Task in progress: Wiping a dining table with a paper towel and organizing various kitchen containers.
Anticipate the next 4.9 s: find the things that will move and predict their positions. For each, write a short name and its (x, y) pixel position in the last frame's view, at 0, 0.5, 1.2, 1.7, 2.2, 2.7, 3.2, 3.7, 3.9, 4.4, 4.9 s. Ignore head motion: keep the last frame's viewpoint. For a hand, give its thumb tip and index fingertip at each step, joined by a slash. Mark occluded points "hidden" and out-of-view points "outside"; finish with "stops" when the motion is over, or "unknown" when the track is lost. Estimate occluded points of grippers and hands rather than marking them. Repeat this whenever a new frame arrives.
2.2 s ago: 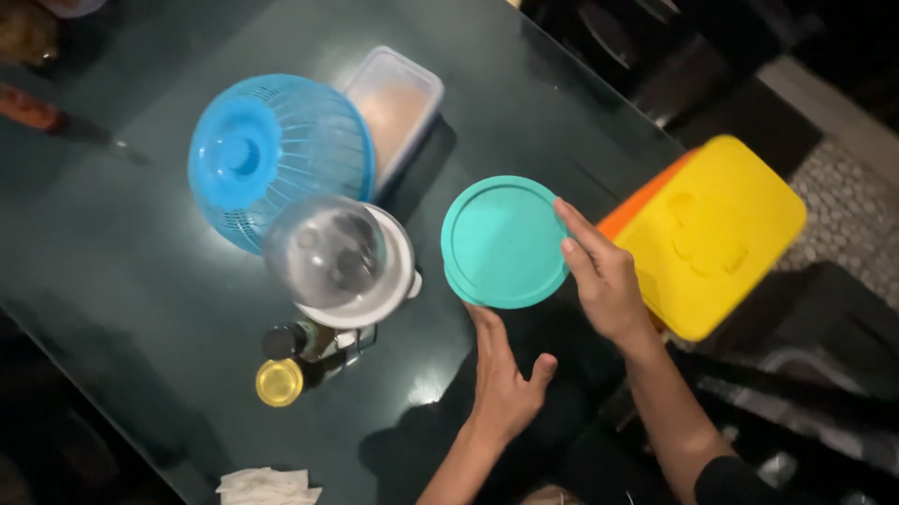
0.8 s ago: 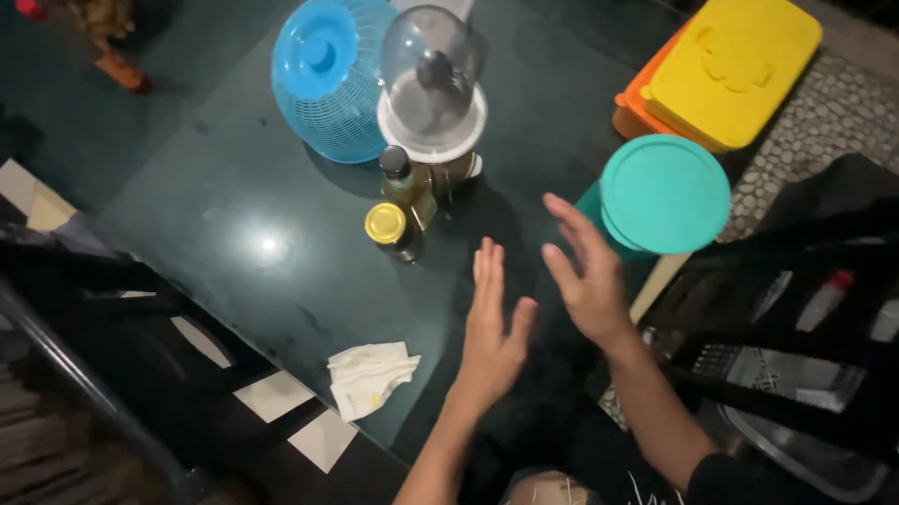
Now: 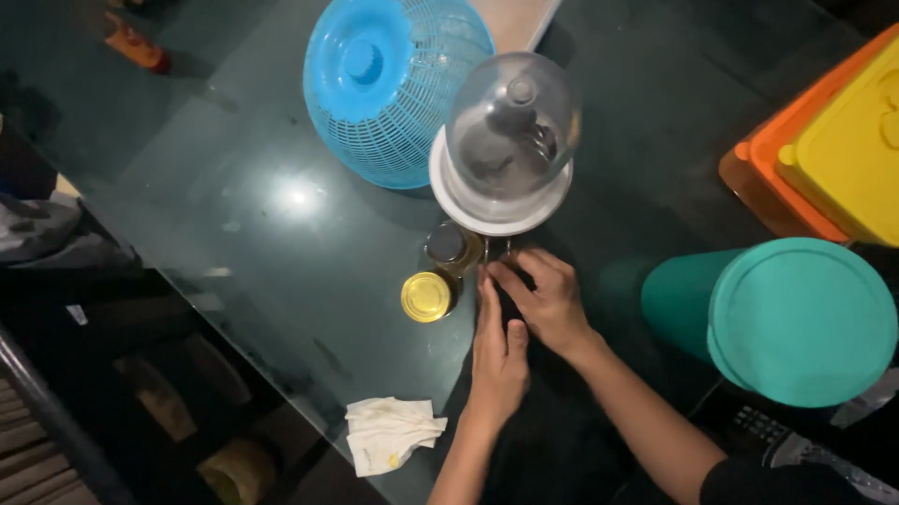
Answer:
white-lidded jar with clear dome: (503, 161) (542, 194) (605, 323) (636, 414) (647, 447) stops
oil bottle with black cap: (454, 247) (454, 247) (454, 247) (454, 247) (454, 247) (454, 247) (454, 247) (481, 248) (488, 269) (508, 390) (560, 497)
dark bottle with gold lid: (428, 296) (428, 296) (428, 296) (428, 296) (428, 296) (428, 296) (428, 296) (455, 292) (461, 312) (478, 429) outside
left hand: (519, 321)/(487, 276) (543, 356)/(510, 296) (524, 417)/(508, 345) (573, 458)/(559, 380) (511, 431)/(511, 344) (421, 313)/(421, 222) (413, 265)/(439, 194) (424, 306)/(466, 211) (432, 319)/(469, 232) (448, 417)/(495, 341) (481, 496)/(544, 436)
right hand: (497, 270)/(502, 263) (529, 296)/(528, 290) (566, 397)/(629, 371) (615, 473)/(648, 447) outside (542, 446)/(605, 425) (449, 328)/(517, 270) (426, 308)/(509, 247) (427, 324)/(498, 269) (443, 432)/(515, 388) outside/(547, 485)

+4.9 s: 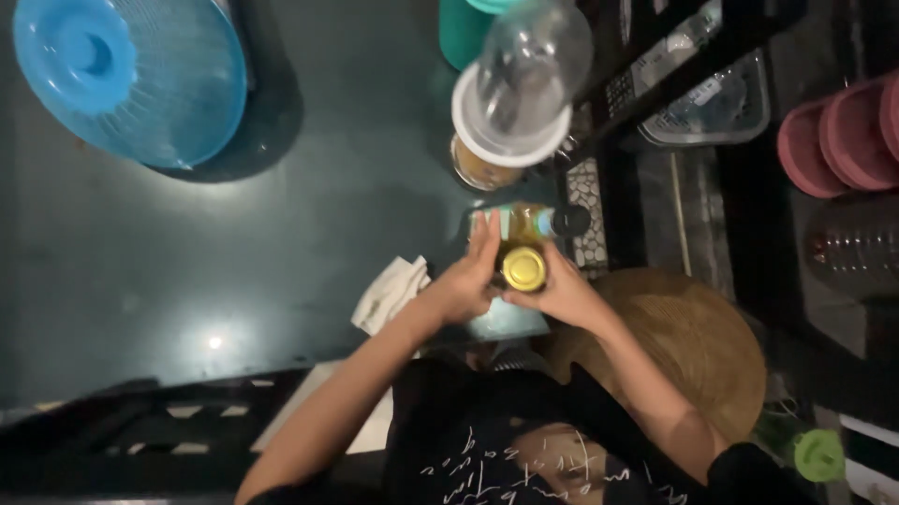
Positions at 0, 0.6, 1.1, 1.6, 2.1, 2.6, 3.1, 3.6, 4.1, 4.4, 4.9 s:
white paper towel: (389, 295) (389, 295) (393, 293) (392, 307) (401, 299) (408, 289) (401, 222) (383, 139) (364, 47) outside outside
left hand: (500, 296)/(490, 212) (507, 286)/(485, 208) (417, 332)/(400, 289) (377, 339)/(375, 303) (422, 344)/(409, 315) (426, 318)/(409, 287) (428, 262)/(405, 218) (391, 172)/(387, 143) (373, 87)/(366, 63) (365, 36)/(358, 13) outside
right hand: (506, 301)/(524, 242) (510, 294)/(536, 206) (486, 343)/(485, 315) (412, 319)/(390, 297) (424, 329)/(407, 293) (434, 323)/(414, 282) (420, 262)/(406, 217) (398, 188)/(390, 135) (376, 96)/(369, 45) (365, 45)/outside outside

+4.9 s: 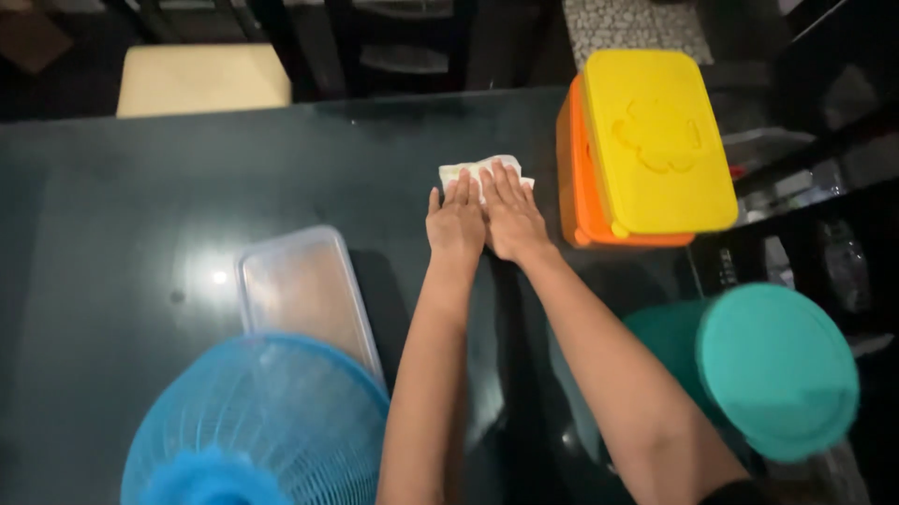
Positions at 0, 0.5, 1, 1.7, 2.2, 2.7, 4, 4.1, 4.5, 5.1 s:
white paper towel: (483, 180) (476, 128) (465, 104) (471, 141) (487, 221) (502, 328) outside outside outside (494, 501)
left hand: (481, 205)/(473, 177) (473, 155)/(465, 128) (463, 134)/(454, 107) (471, 167)/(460, 147) (485, 256)/(475, 229) (498, 370)/(490, 336) outside outside outside outside/(485, 504)
right hand: (483, 209)/(486, 168) (471, 152)/(476, 117) (467, 125)/(465, 92) (471, 165)/(471, 135) (487, 251)/(488, 216) (506, 364)/(505, 326) outside outside outside outside/(491, 498)

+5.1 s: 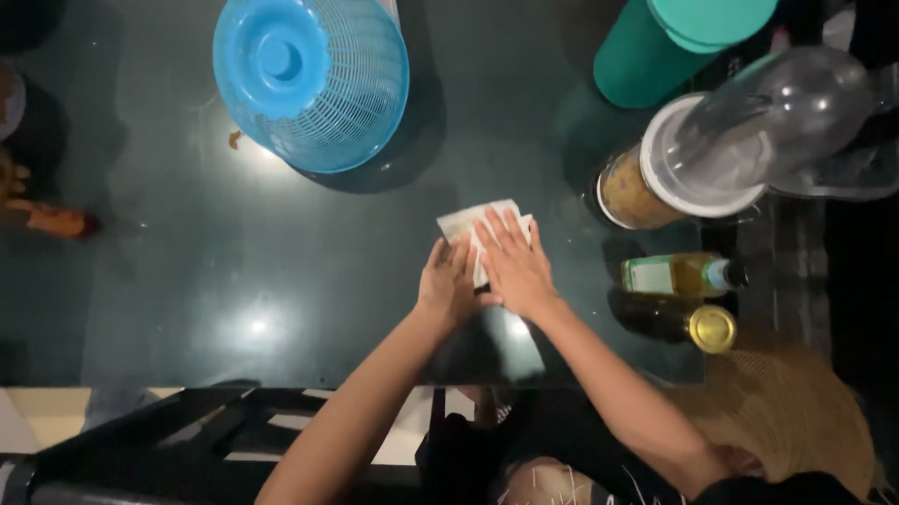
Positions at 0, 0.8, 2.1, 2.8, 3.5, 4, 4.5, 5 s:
white paper towel: (482, 231) (473, 84) outside outside outside (436, 15) (443, 67) (446, 129)
left hand: (503, 303)/(475, 247) (519, 135)/(475, 106) outside outside (475, 2)/outside (488, 68)/(436, 44) (502, 118)/(438, 88) (503, 183)/(440, 151)
right hand: (484, 260)/(479, 221) (472, 113)/(469, 79) outside outside outside (439, 52)/(429, 18) (443, 105)/(435, 71) (445, 163)/(434, 131)

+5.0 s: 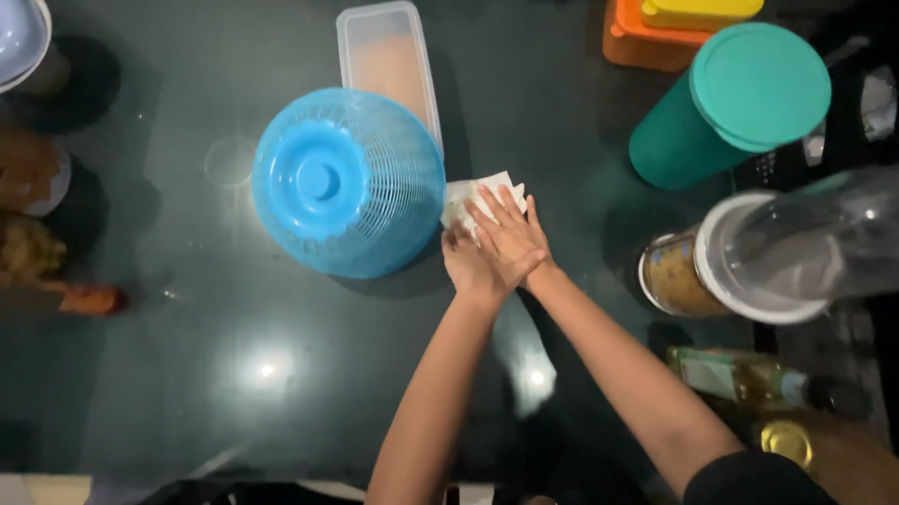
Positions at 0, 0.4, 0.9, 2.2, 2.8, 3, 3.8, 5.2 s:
white paper towel: (482, 201) (472, 261) (466, 341) (473, 340) (481, 183) (476, 141) (451, 0) (449, 44)
left hand: (542, 258)/(474, 222) (540, 331)/(472, 280) (539, 442)/(476, 368) (507, 402)/(461, 339) (518, 193)/(464, 186) (515, 149)/(465, 147) (492, 13)/(444, 9) (507, 71)/(444, 53)
right hand: (480, 234)/(469, 202) (477, 293)/(465, 259) (475, 373)/(460, 341) (477, 375)/(463, 338) (481, 242)/(469, 196) (476, 196)/(464, 156) (453, 53)/(438, 4) (448, 109)/(436, 50)

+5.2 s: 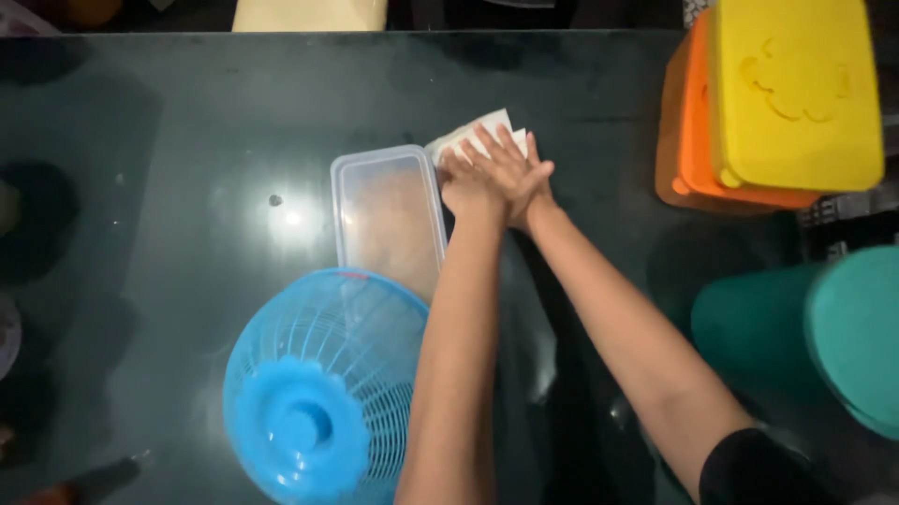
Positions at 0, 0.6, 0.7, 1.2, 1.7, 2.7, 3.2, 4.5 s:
white paper towel: (476, 139) (473, 264) (473, 282) (479, 385) outside outside outside outside
blue mesh food cover: (326, 393) (326, 393) (326, 393) (326, 393) (326, 393) (326, 393) (331, 385) (609, 396)
left hand: (547, 174)/(469, 142) (545, 283)/(456, 241) (548, 297)/(462, 251) (552, 374)/(454, 335) outside/(455, 455) outside (276, 452)/(237, 431) (563, 496)/(506, 446)
right hand: (473, 208)/(460, 143) (463, 301)/(456, 248) (466, 319)/(458, 262) (472, 398)/(460, 348) outside/(443, 474) outside (444, 294)/(455, 265) outside

